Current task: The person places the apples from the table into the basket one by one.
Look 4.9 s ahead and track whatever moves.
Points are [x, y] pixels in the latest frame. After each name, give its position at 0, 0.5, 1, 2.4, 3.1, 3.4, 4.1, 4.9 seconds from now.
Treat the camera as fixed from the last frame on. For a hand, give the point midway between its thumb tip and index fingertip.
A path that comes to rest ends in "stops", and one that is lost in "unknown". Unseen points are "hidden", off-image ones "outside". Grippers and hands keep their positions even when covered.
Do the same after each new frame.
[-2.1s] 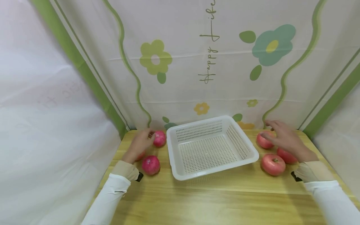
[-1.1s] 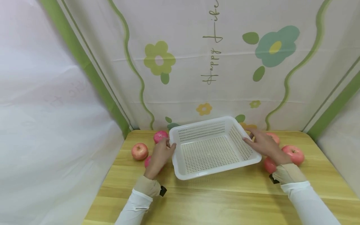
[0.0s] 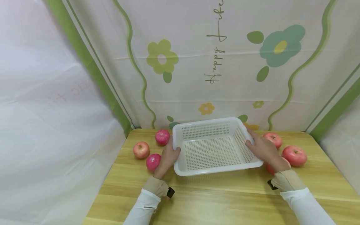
red apple: [279, 166] [279, 166] [279, 166] [279, 166] [276, 163] [276, 163] [276, 163] [274, 156]
right hand: [249, 134] [250, 139] [252, 143] [270, 154] [269, 163] [270, 164] [271, 164] [269, 158]

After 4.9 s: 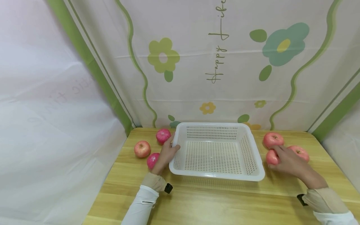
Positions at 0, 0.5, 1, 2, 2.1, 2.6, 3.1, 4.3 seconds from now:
red apple: [277, 157] [274, 151] [271, 146] [265, 138] [264, 137] [258, 135] [251, 133] [234, 132]
right hand: [272, 159] [268, 153] [266, 149] [260, 139] [259, 139] [254, 135] [246, 133] [229, 134]

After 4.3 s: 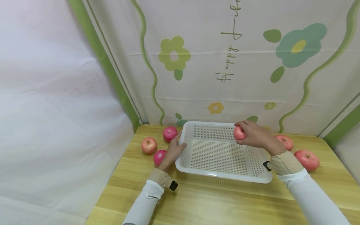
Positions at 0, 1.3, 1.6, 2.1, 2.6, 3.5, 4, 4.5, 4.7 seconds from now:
red apple: [242, 133] [226, 134] [223, 134] [219, 134] [214, 134] [206, 135] [201, 137] [199, 138] [198, 138]
right hand: [237, 135] [222, 136] [219, 136] [215, 136] [210, 136] [201, 136] [197, 139] stops

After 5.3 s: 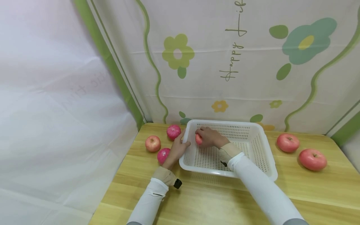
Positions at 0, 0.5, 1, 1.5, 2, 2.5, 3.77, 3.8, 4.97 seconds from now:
right hand: [198, 141] [198, 142] [198, 142] [197, 140] [199, 137] [205, 134] [227, 132] [228, 132] [255, 128]

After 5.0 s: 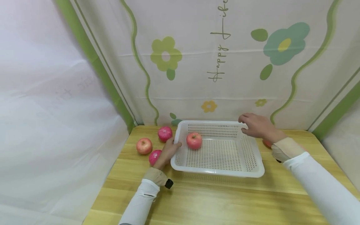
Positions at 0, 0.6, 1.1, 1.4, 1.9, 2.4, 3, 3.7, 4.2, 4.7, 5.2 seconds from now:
right hand: [242, 127] [255, 131] [267, 133] [270, 134] stops

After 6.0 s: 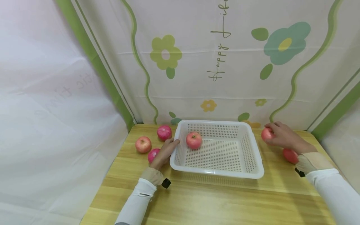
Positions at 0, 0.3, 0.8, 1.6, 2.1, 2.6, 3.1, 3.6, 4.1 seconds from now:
red apple: [270, 135] [268, 134] [266, 132] [261, 129] [257, 128] [249, 127] [244, 128] [237, 129] [231, 131]
right hand: [267, 134] [265, 133] [262, 131] [258, 128] [253, 127] [246, 128] [241, 128] [235, 130] [228, 132]

